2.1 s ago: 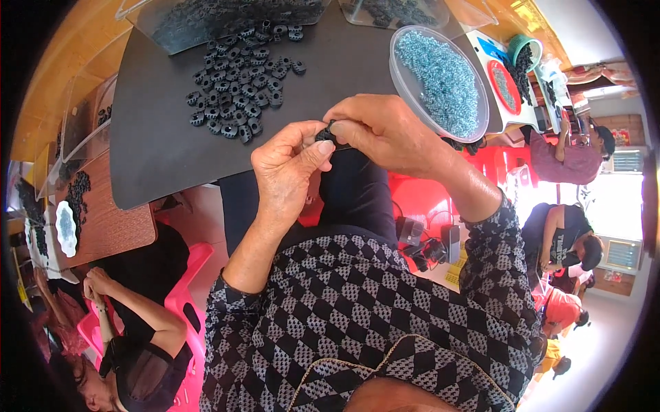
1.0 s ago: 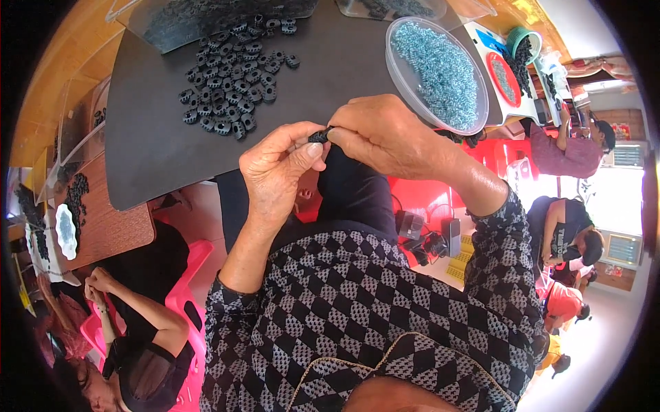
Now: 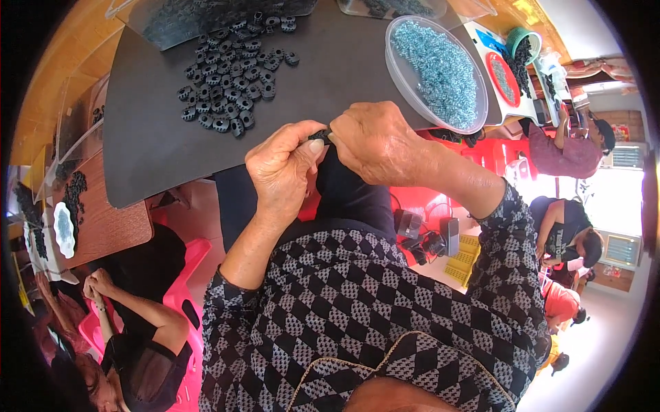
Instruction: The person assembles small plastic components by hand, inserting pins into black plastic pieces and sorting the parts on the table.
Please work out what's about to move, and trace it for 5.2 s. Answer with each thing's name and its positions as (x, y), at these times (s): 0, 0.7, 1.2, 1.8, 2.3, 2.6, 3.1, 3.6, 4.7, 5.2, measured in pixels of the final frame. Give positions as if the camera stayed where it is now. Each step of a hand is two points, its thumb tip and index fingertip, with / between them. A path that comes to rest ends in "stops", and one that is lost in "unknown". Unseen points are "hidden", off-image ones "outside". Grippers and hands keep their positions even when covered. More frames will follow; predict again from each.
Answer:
black ribbed plastic piece: (321, 136) (324, 119) (327, 113) (322, 117) (322, 128) (320, 123) (314, 116) (368, 61) hidden hidden
black ribbed plastic piece: (291, 59) (291, 59) (291, 59) (291, 59) (291, 59) (291, 59) (291, 59) (291, 59) hidden (319, 106)
left hand: (320, 140)/(321, 128) (318, 121)/(321, 109) (309, 111)/(320, 115) (306, 114)/(317, 122) (310, 124)/(319, 130) (307, 120)/(317, 127) (302, 113)/(312, 121) (297, 116)/(296, 105) (291, 74)/(296, 62) (312, 108)/(316, 90)
right hand: (339, 149)/(349, 140) (328, 137)/(342, 121) (326, 130)/(342, 110) (319, 135)/(339, 117) (318, 149)/(339, 127) (321, 138)/(320, 112) (317, 130)/(315, 108) (364, 74)/(360, 44) outside (425, 26)/(428, 25)

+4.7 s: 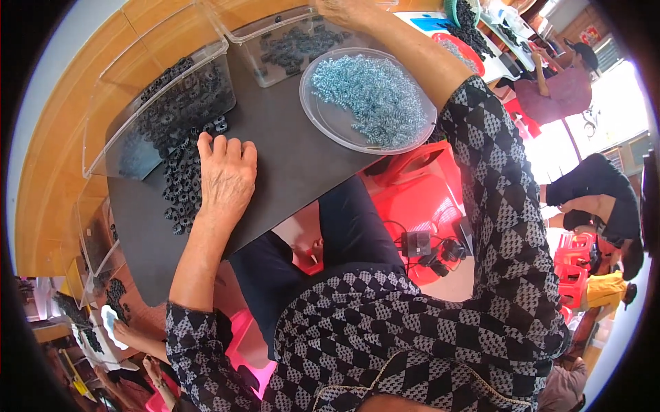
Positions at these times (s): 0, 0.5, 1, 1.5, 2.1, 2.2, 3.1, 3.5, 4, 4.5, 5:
black ribbed plastic piece: hidden (258, 187) (272, 194) (270, 193) (265, 182) stops
left hand: (245, 159)/(245, 148) (261, 188)/(259, 171) (274, 193)/(272, 179) (273, 193)/(270, 180) (260, 179)/(267, 169) (261, 179)/(268, 169) (279, 186)/(279, 174) stops
right hand: (314, 2)/(327, 1) (336, 58)/(339, 54) (353, 97)/(350, 96) (334, 99)/(336, 97) (332, 120)/(339, 115) (320, 147)/(325, 144) (275, 174)/(294, 181) (231, 123)/(230, 115) (228, 124)/(232, 122) (222, 131)/(229, 121) (247, 122)/(244, 117)

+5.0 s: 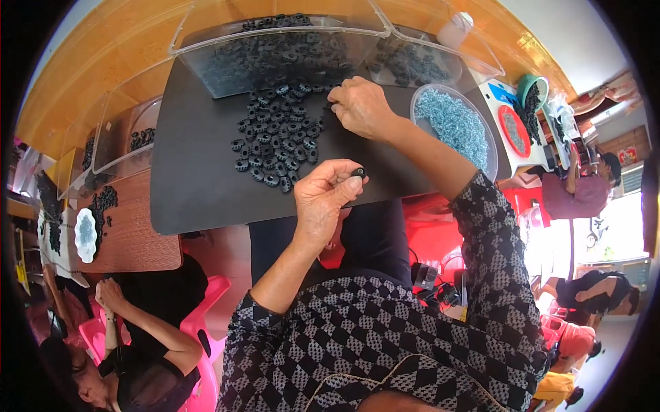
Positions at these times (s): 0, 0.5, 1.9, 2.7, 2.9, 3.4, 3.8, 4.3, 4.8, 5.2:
black ribbed plastic piece: (358, 173) (354, 173) (355, 179) (356, 181) (355, 183) (354, 184) (353, 187) (354, 185) (355, 175) (353, 174)
left hand: (359, 177)/(358, 167) (357, 179)/(356, 169) (357, 183)/(356, 170) (354, 182)/(357, 174) (353, 183)/(356, 175) (351, 184)/(356, 178) (351, 187)/(356, 180) (351, 186)/(356, 178) (353, 176)/(353, 171) (345, 170)/(350, 167)
right hand: (337, 107)/(335, 101) (339, 114)/(342, 111) (376, 178)/(374, 179) (377, 179)/(379, 183) (372, 181)/(375, 185) (371, 183)/(372, 188) (369, 190)/(379, 190) (366, 189)/(373, 188) (356, 188)/(370, 181) (352, 187)/(360, 181)

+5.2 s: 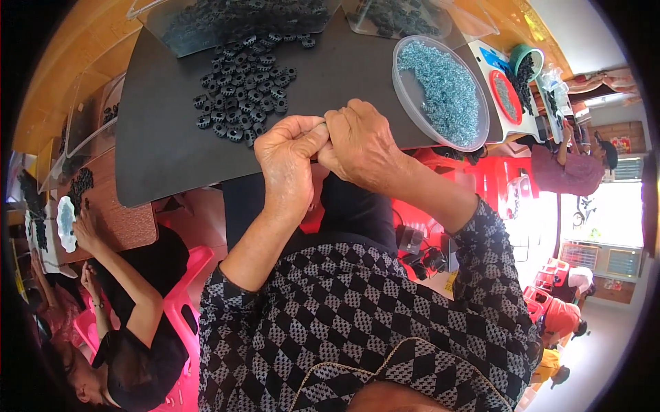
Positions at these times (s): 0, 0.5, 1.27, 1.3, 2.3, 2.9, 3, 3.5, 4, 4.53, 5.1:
black ribbed plastic piece: (330, 127) (327, 125) outside outside hidden hidden hidden hidden hidden hidden hidden
black ribbed plastic piece: hidden hidden hidden hidden (292, 79) (328, 109) (327, 114) (322, 124) (330, 133) (336, 136) (336, 135)
small bluish metal spring: hidden hidden hidden hidden hidden hidden hidden hidden hidden (385, 96) (347, 135)
left hand: (321, 123)/(327, 120) (315, 125)/(325, 120) (248, 73)/(248, 61) (244, 69)/(244, 56) (280, 69)/(292, 68) (311, 109)/(316, 104) (315, 118)/(316, 106) (323, 122)/(321, 118) (332, 135)/(330, 127) (338, 142)/(335, 129) (337, 145)/(335, 127)
right hand: (330, 143)/(339, 135) (327, 140)/(343, 134) (438, 7)/outside outside (374, 40)/(374, 29) (335, 120)/(337, 102) (335, 124)/(337, 106) (382, 116)/(382, 107) (397, 80)/(398, 78) (399, 103)/(402, 101) (358, 136)/(359, 142)

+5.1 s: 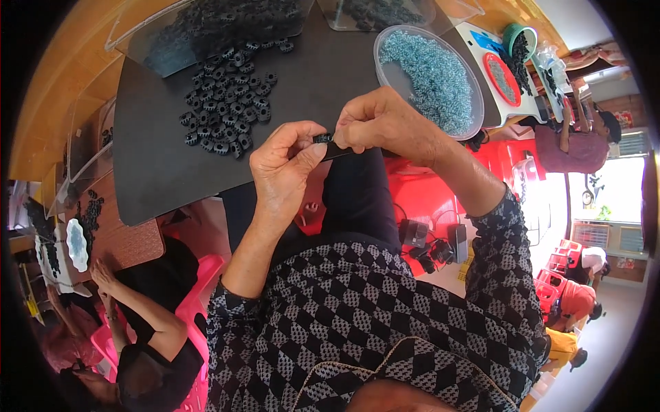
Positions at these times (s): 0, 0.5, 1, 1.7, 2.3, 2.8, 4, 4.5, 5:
black ribbed plastic piece: (322, 139) (324, 139) (334, 146) (338, 151) (343, 154) (344, 157) (338, 153) stops
left hand: (325, 148)/(320, 131) (328, 145)/(326, 132) (338, 153)/(335, 139) (343, 159)/(340, 145) (347, 163)/(344, 148) (346, 170)/(344, 155) (343, 163)/(338, 147) stops
right hand: (343, 138)/(346, 144) (328, 119)/(341, 133) (285, 53)/(264, 49) (291, 54)/(268, 46) (287, 54)/(276, 50) (319, 38)/(304, 33) (328, 52)/(312, 50) (336, 41)/(317, 31) (331, 46)/(306, 35)

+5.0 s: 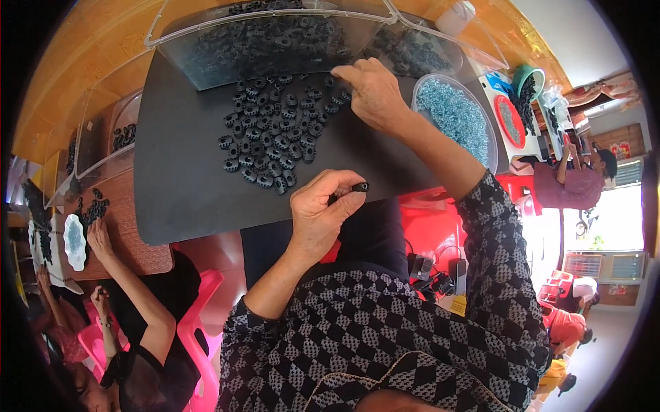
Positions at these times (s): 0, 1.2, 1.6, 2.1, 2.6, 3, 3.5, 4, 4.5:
black ribbed plastic piece: (361, 187) (360, 185) (356, 183) (349, 177) (349, 179) (352, 184) (355, 193) stops
small black plastic pin: hidden hidden hidden (366, 148) (360, 171) (362, 178) (362, 188) stops
left hand: (363, 196)/(358, 181) (362, 194)/(360, 180) (358, 191)/(355, 175) (351, 182)/(350, 171) (351, 186)/(350, 171) (354, 191)/(352, 174) (356, 202)/(354, 186) (358, 205)/(356, 189) (353, 203)/(354, 189)
right hand: (358, 86)/(337, 73) (318, 90)/(316, 84) (335, 86)/(340, 81) (375, 151)/(371, 142) (370, 173)/(365, 164) (369, 181)/(365, 172) (370, 191)/(366, 184) (372, 198)/(371, 194) (370, 191)/(368, 198)

